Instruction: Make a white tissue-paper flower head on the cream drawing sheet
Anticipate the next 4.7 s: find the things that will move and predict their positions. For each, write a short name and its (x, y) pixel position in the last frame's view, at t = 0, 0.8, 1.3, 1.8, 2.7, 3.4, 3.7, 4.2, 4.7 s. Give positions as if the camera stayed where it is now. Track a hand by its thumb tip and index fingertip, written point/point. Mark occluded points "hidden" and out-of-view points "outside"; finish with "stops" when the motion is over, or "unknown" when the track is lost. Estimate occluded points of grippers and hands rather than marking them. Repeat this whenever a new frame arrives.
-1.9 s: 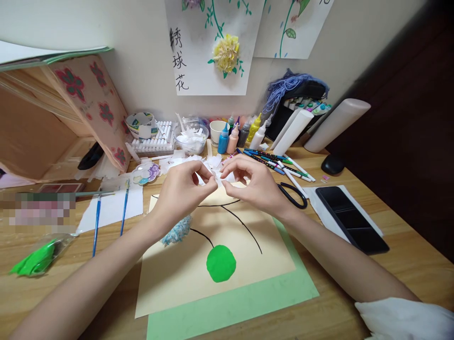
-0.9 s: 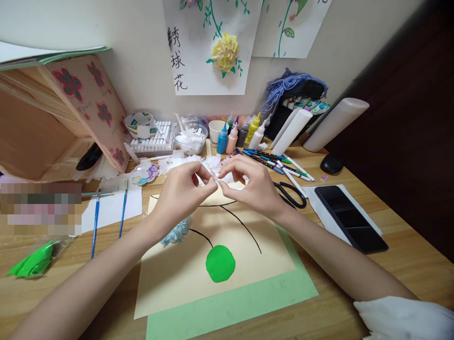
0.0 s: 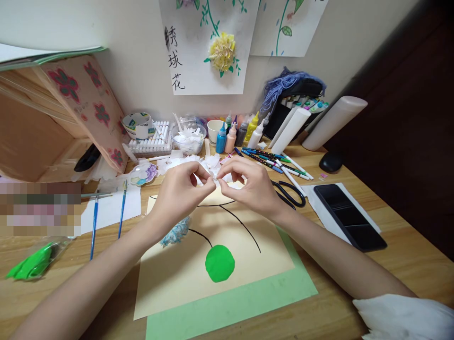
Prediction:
left hand: (211, 180)/(208, 185) (220, 180)/(218, 183) (219, 181)/(218, 180) (215, 180)/(216, 180) (185, 165)/(186, 163) (220, 185)/(215, 190) (218, 179)/(215, 188) (218, 180)/(215, 189) (216, 182)/(213, 189)
right hand: (222, 181)/(219, 181) (219, 176)/(219, 178) (219, 178)/(218, 181) (226, 169)/(230, 176) (235, 190)/(232, 192) (219, 183)/(219, 184) (221, 181)/(221, 182) (223, 180)/(221, 182) (223, 179)/(222, 178)

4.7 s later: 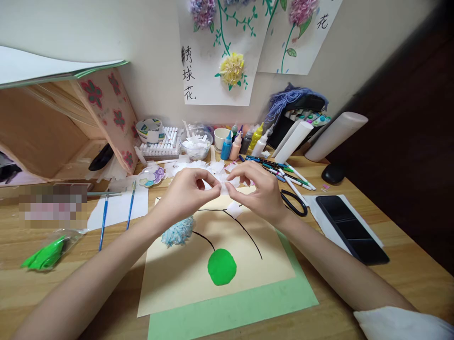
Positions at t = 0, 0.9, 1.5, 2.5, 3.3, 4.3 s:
left hand: (223, 187)/(219, 193) (224, 184)/(224, 187) (219, 184)/(216, 186) (205, 176)/(204, 179) (222, 187)/(218, 190) (211, 182)/(210, 186)
right hand: (230, 184)/(229, 183) (231, 182)/(225, 186) (235, 180)/(235, 186) (237, 175)/(235, 179) (227, 185)/(224, 188) (236, 171)/(234, 174)

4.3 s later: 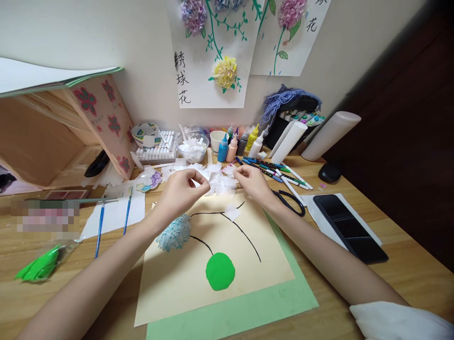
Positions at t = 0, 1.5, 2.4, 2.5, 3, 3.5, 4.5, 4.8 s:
white tissue paper piece: (211, 187) (214, 188) (217, 191) (218, 191) (220, 189) (216, 199) hidden hidden
white tissue paper square: (231, 212) (231, 212) (231, 212) (231, 212) (231, 212) (231, 212) (236, 203) (236, 201)
left hand: (207, 186)/(206, 189) (214, 187)/(211, 190) (216, 188)/(212, 192) (215, 188)/(212, 192) (222, 190)/(215, 194) (210, 204)/(207, 210) (229, 205)/(229, 210) (231, 205)/(231, 211)
right hand: (233, 173)/(231, 177) (218, 190)/(216, 187) (223, 189)/(221, 193) (225, 188)/(222, 192) (222, 187)/(221, 190) (221, 194)/(224, 198) (240, 197)/(240, 198) (241, 196)/(242, 197)

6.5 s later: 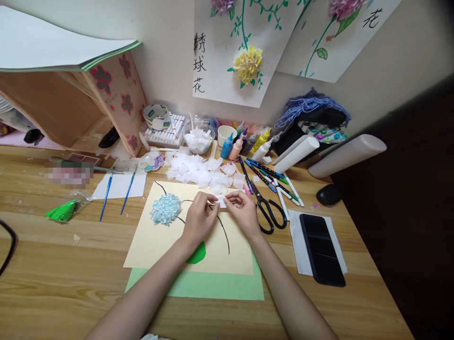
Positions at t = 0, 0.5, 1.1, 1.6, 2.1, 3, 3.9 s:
left hand: (217, 204)/(217, 203) (216, 204)/(216, 204) (216, 203)/(216, 204) (217, 203)/(216, 203) (219, 203)/(218, 201) (218, 203)/(217, 201) (168, 215)/(176, 212)
right hand: (224, 199)/(226, 198) (219, 203)/(223, 199) (219, 204)/(218, 202) (219, 204)/(217, 202) (220, 204)/(219, 203) (219, 204)/(218, 202) (228, 199)/(231, 198)

